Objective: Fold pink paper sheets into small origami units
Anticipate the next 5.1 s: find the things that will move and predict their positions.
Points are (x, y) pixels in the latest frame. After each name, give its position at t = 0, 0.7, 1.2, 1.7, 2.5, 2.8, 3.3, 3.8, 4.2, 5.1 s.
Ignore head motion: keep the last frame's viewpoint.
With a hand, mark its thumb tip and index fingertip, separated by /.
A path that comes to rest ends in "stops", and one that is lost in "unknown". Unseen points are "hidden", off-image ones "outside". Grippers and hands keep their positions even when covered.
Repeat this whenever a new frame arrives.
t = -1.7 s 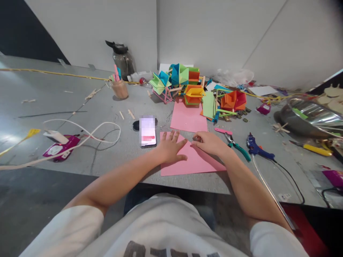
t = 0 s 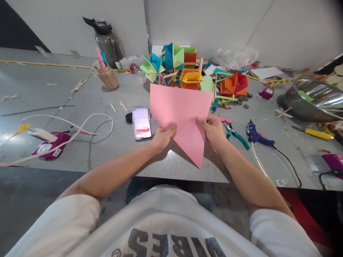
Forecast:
folded pink paper sheet: (183, 118) (186, 116) (190, 132) (201, 155) (192, 158) (192, 159) (189, 160) stops
left hand: (179, 122)/(176, 126) (163, 113)/(159, 112) (156, 118)/(155, 121) (175, 135)/(169, 129) (178, 138)/(175, 133) (178, 135)/(172, 138) (177, 136)/(175, 137) (176, 134)/(175, 136) stops
right hand: (195, 118)/(195, 118) (201, 117)/(202, 117) (205, 118)/(210, 122) unknown

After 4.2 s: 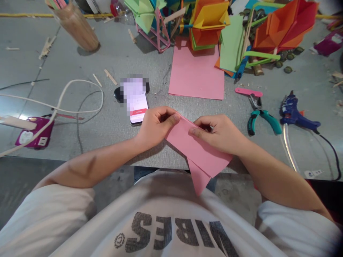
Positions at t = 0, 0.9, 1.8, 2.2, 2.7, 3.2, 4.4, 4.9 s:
folded pink paper sheet: (198, 151) (198, 152) (198, 154) (200, 157) (195, 149) (196, 141) (188, 143) (186, 142)
left hand: (182, 116)/(179, 121) (180, 118)/(182, 120) (182, 119)/(181, 122) (186, 122)/(184, 127) (182, 117)/(180, 121) (181, 108)/(174, 113) (170, 123)/(174, 126) (174, 120)/(174, 125)
right hand: (189, 130)/(192, 135) (188, 127)/(189, 134) (189, 129)/(191, 135) (187, 127)/(186, 134) (190, 124)/(188, 129) (194, 122)/(192, 125) (189, 127)/(192, 131) (191, 125)/(194, 130)

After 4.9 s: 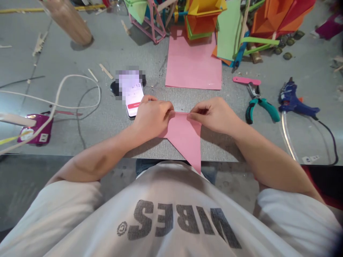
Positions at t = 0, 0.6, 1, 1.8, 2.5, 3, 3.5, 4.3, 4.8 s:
folded pink paper sheet: (184, 133) (197, 124) (199, 124) (184, 131) (181, 133) (180, 133) (181, 135) (181, 133) (184, 131)
small pink craft knife: (247, 81) (247, 81) (247, 81) (246, 72) (193, 94) (192, 92) (190, 99) (197, 108) (191, 102)
left hand: (171, 112)/(171, 118) (179, 117)/(184, 111) (179, 121)/(186, 119) (172, 136)/(185, 122) (174, 154)/(187, 139) (176, 146)/(189, 126) (174, 148)/(191, 127) (176, 151)/(187, 114) (182, 138)/(187, 110)
right hand: (188, 116)/(192, 121) (209, 103)/(207, 105) (209, 105)/(209, 105) (245, 73)/(242, 76) (200, 94)/(192, 96) (200, 94)/(192, 96) (198, 96)/(190, 103) (202, 103)/(196, 110) (195, 98)/(189, 103)

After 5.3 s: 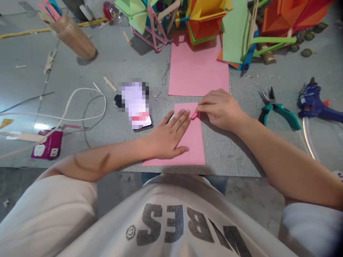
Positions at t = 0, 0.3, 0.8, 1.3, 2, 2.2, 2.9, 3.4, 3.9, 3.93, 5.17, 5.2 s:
small pink craft knife: (195, 115) (197, 120) (198, 130) (195, 131) (206, 147) (194, 151) (205, 159) (203, 172) (198, 175) (198, 176) (205, 127) (205, 125)
left hand: (189, 149)/(190, 118) (188, 149)/(191, 119) (188, 147)/(192, 118) (188, 146)/(191, 118) (188, 150)/(199, 126) (188, 150)/(200, 127) (189, 154)/(200, 128) (189, 156)/(200, 127) unknown
right hand: (203, 106)/(195, 113) (204, 112)/(197, 117) (206, 122)/(196, 128) (203, 122)/(196, 125) (217, 139)/(206, 142) (206, 141)/(198, 144) (215, 152)/(204, 154) (208, 168)/(200, 170) (205, 167)/(198, 168) (203, 169)/(197, 169) (204, 126)/(208, 130) (204, 124)/(209, 129)

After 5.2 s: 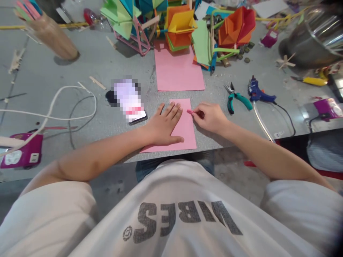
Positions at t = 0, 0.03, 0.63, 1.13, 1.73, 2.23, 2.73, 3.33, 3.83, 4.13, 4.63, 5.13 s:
folded pink paper sheet: (180, 131) (180, 130) (179, 129) (177, 125) (177, 125) (181, 128) (193, 126) (189, 132) (191, 142) (174, 137) (183, 139) (181, 139)
small pink craft knife: (192, 112) (192, 111) (194, 92) (193, 135) (204, 140) (217, 117) stops
left hand: (183, 140)/(182, 110) (183, 140)/(182, 110) (183, 139)/(181, 109) (181, 133)/(177, 106) (184, 135)/(177, 105) (178, 128)/(168, 123) (181, 151)/(189, 127) (183, 155)/(183, 135) (168, 154)/(166, 159) (158, 118)/(156, 120) (175, 135)/(176, 126) (176, 140)/(172, 126)
right hand: (191, 113)/(194, 117) (190, 112)/(194, 116) (190, 95)/(194, 100) (195, 130)/(191, 133) (208, 134)/(203, 137) (188, 142)/(193, 126) (214, 131)/(219, 117) (209, 144)/(193, 138) (212, 142)/(200, 144) (183, 120)/(180, 114) (183, 112)/(182, 114) (183, 113)/(183, 114)

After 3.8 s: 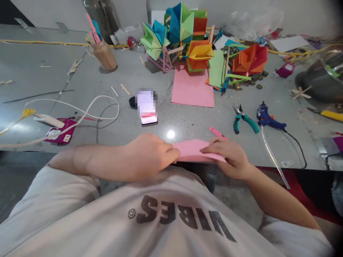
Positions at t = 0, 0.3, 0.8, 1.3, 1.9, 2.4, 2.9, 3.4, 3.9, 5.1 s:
folded pink paper sheet: (191, 151) (177, 144) (185, 148) (184, 147) (184, 147) (185, 147) (184, 143) (185, 142) (185, 141) (180, 132)
left hand: (169, 157)/(167, 161) (167, 125)/(165, 126) (179, 143)/(181, 135) (179, 147)/(178, 135) (179, 144)/(179, 132) (178, 144)/(179, 132) (177, 140)/(178, 128) (177, 140)/(180, 136) (178, 144)/(180, 139) (176, 152)/(185, 153)
right hand: (210, 154)/(199, 154) (187, 131)/(186, 124) (190, 124)/(189, 125) (190, 124)/(190, 126) (191, 123)/(190, 126) (192, 125)/(192, 129) (193, 125)/(190, 120) (191, 129)/(189, 127) (191, 127)/(189, 126) (194, 137)/(187, 126)

